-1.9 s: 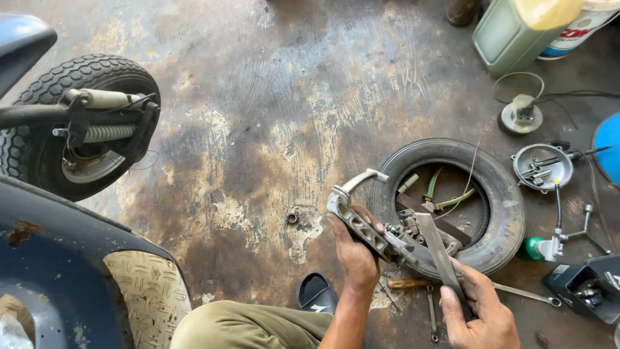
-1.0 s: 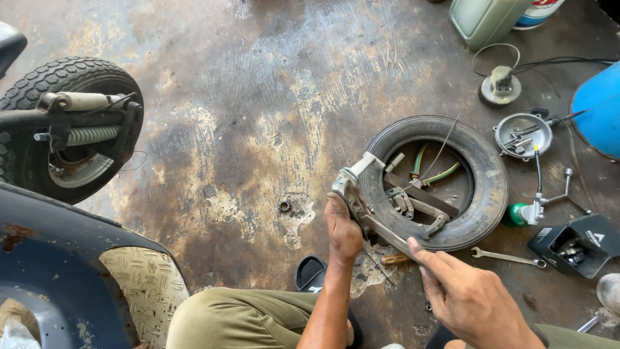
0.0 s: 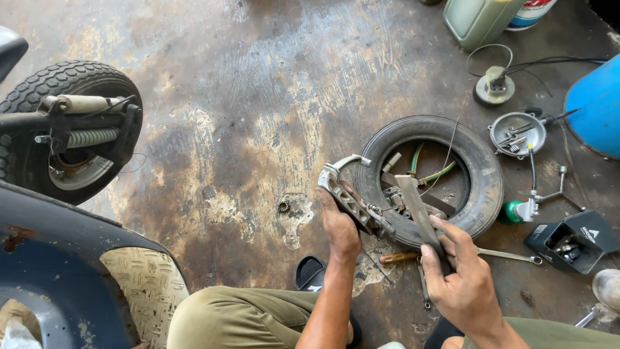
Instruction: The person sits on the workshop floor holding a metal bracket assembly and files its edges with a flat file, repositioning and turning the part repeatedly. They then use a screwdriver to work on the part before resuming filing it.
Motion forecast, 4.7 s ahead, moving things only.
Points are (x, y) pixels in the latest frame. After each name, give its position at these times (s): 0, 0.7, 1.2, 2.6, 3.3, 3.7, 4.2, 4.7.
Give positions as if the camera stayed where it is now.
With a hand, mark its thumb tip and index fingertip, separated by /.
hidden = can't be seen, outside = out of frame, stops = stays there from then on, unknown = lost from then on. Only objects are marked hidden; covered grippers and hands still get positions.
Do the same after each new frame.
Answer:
metal bracket assembly with lever: (349, 199) (353, 198) (348, 199) (348, 168) (348, 149) (350, 162) (353, 160) (373, 158)
flat file with yellow-black handle: (430, 236) (411, 254) (416, 241) (466, 211) (498, 187) (471, 188) (444, 196) (456, 190)
left hand: (318, 193)/(350, 186) (328, 193)/(363, 194) (319, 189)/(350, 191) (356, 166)/(360, 169) (326, 136)/(345, 135) (308, 153)/(334, 146) (319, 156)/(335, 139) (376, 168)/(385, 159)
right hand: (425, 258)/(435, 221) (410, 266)/(396, 236) (415, 257)/(404, 229) (461, 227)/(473, 195) (490, 202)/(503, 175) (466, 205)/(476, 179) (440, 213)/(444, 187) (448, 211)/(453, 178)

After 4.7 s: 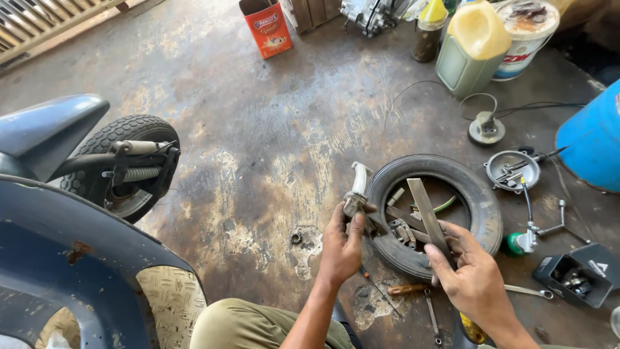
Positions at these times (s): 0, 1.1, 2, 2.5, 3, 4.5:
metal bracket assembly with lever: (360, 207) (376, 239) (385, 235) (367, 227) (371, 228) (365, 231)
flat file with yellow-black handle: (437, 238) (424, 228) (434, 232) (401, 246) (405, 231) (414, 246)
left hand: (363, 215)/(372, 208) (387, 255)/(363, 227) (382, 249)/(380, 225) (376, 239)/(364, 215) stops
right hand: (431, 257)/(435, 227) (418, 223)/(412, 226) (428, 222)/(419, 227) (400, 257)/(399, 239) (404, 242)/(398, 214) (411, 258)/(414, 221)

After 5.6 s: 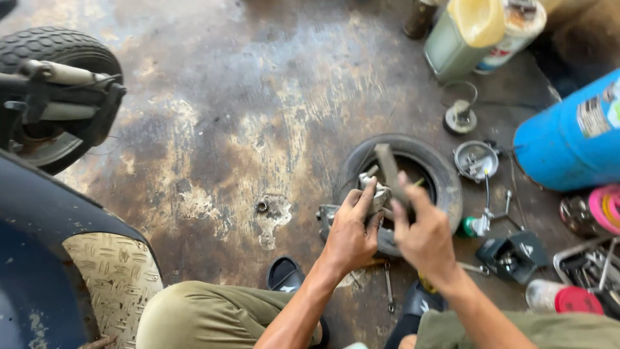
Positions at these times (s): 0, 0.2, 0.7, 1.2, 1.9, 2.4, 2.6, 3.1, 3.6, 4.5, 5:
metal bracket assembly with lever: (373, 199) (372, 195) (369, 194) (362, 190) (358, 193) (370, 206) (373, 203) (373, 208) (363, 207) (361, 200) (360, 198)
flat file with yellow-black handle: (400, 197) (430, 199) (413, 218) (407, 224) (410, 223) (420, 215) (422, 214) (413, 220) (405, 228) (406, 223) (406, 222)
left hand: (383, 213)/(374, 176) (381, 214)/(375, 176) (370, 202)/(366, 174) (368, 201)/(360, 177) (370, 203)/(357, 182) (380, 211)/(369, 184) (376, 210)/(370, 183) (379, 210)/(367, 184) (364, 199)/(349, 179) (363, 197)/(345, 177) (362, 195)/(346, 173)
right hand: (395, 201)/(396, 186) (429, 204)/(438, 174) (414, 229)/(410, 206) (407, 232)/(409, 215) (414, 229)/(413, 211) (414, 224)/(409, 207) (417, 219)/(411, 205) (407, 229)/(415, 207) (400, 235)/(405, 218) (402, 230)/(407, 217) (404, 231)/(410, 220)

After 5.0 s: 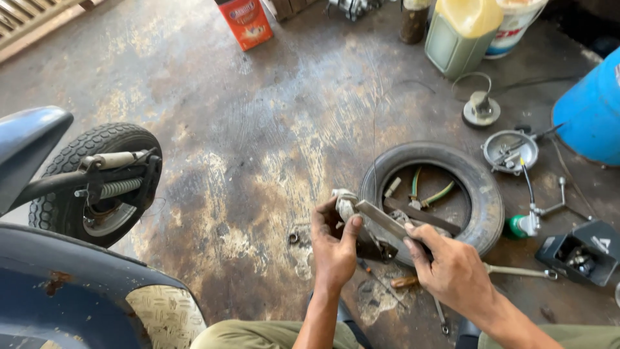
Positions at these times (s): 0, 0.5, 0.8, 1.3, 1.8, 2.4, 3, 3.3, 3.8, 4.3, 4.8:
metal bracket assembly with lever: (360, 223) (359, 220) (349, 217) stops
flat file with yellow-black handle: (411, 238) (411, 242) (403, 242) (401, 244) (399, 246) (414, 242) (417, 242) stops
left hand: (360, 220)/(342, 201) (360, 221)/(343, 202) (370, 221)/(342, 195) (364, 220)/(337, 198) (358, 223)/(337, 204) (371, 223)/(339, 198) stops
right hand: (411, 247)/(414, 236) (410, 248)/(413, 238) (404, 253)/(406, 240) (405, 251)/(404, 240) (400, 253)/(399, 239) (420, 246)/(419, 234) (420, 247)/(422, 243) (419, 247)/(428, 245) (419, 249)/(428, 244) (420, 250)/(429, 246) (421, 250)/(430, 248)

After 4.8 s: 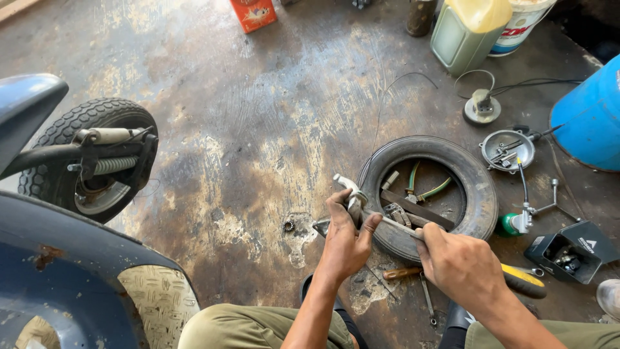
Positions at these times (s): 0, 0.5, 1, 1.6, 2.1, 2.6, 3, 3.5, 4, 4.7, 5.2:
metal bracket assembly with lever: (355, 207) (353, 209) (354, 210) (352, 209) (354, 205) (347, 210) (351, 212) (352, 216) (356, 214) (367, 220) (368, 212)
flat file with yellow-black handle: (423, 238) (423, 237) (421, 237) (417, 235) (417, 234) (426, 217) (394, 237) (391, 234) (394, 233) (399, 232) (425, 212)
left hand: (377, 217)/(350, 195) (384, 221)/(349, 195) (384, 218)/(350, 199) (382, 216)/(350, 198) (396, 222)/(350, 191) (358, 219)/(339, 180) (349, 212)/(334, 178) (335, 210)/(338, 182) (343, 208)/(340, 181) (363, 214)/(363, 189) (348, 199)/(354, 182)
right hand: (424, 242)/(433, 241) (423, 241)/(433, 240) (422, 241)/(432, 240) (418, 240)/(424, 234) (417, 237)/(424, 230) (423, 224)/(429, 222) (394, 248)/(396, 213) (399, 248)/(388, 222) (401, 248)/(390, 219) (401, 238)/(397, 226) (425, 224)/(426, 200)

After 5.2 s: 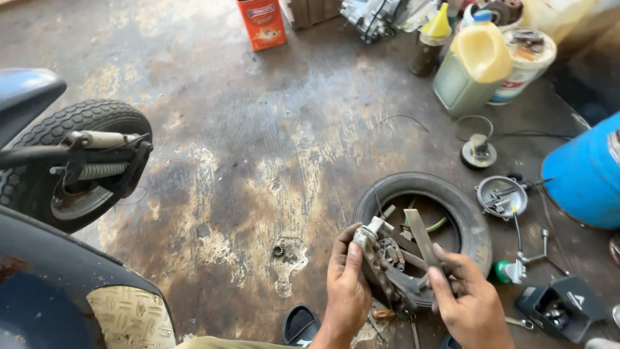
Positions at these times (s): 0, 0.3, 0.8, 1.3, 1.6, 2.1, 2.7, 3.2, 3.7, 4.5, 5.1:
metal bracket assembly with lever: (376, 262) (380, 258) (364, 240) (365, 245) (367, 246) (372, 249) (369, 251) (379, 259) (382, 259) (379, 257) (360, 258)
flat file with yellow-black handle: (433, 266) (435, 269) (418, 277) (406, 270) (401, 267) (426, 270) (428, 279) (451, 279) (431, 265) (430, 274) (402, 280)
left hand: (356, 245)/(363, 226) (361, 247)/(370, 227) (367, 243)/(362, 224) (372, 248)/(366, 229) (374, 251)/(366, 234) (380, 257)/(374, 236) (377, 263)/(368, 234) (388, 271)/(373, 257) (396, 272)/(385, 258) (392, 271)/(396, 264) (346, 254)/(379, 254)
right hand: (433, 279)/(435, 253) (436, 282)/(439, 256) (418, 292)/(418, 277) (408, 279)/(404, 267) (403, 276)/(397, 256) (423, 277)/(427, 254) (423, 282)/(426, 260) (450, 282)/(435, 255) (411, 265)/(409, 256) (403, 282)/(402, 260) (383, 292)/(379, 262)

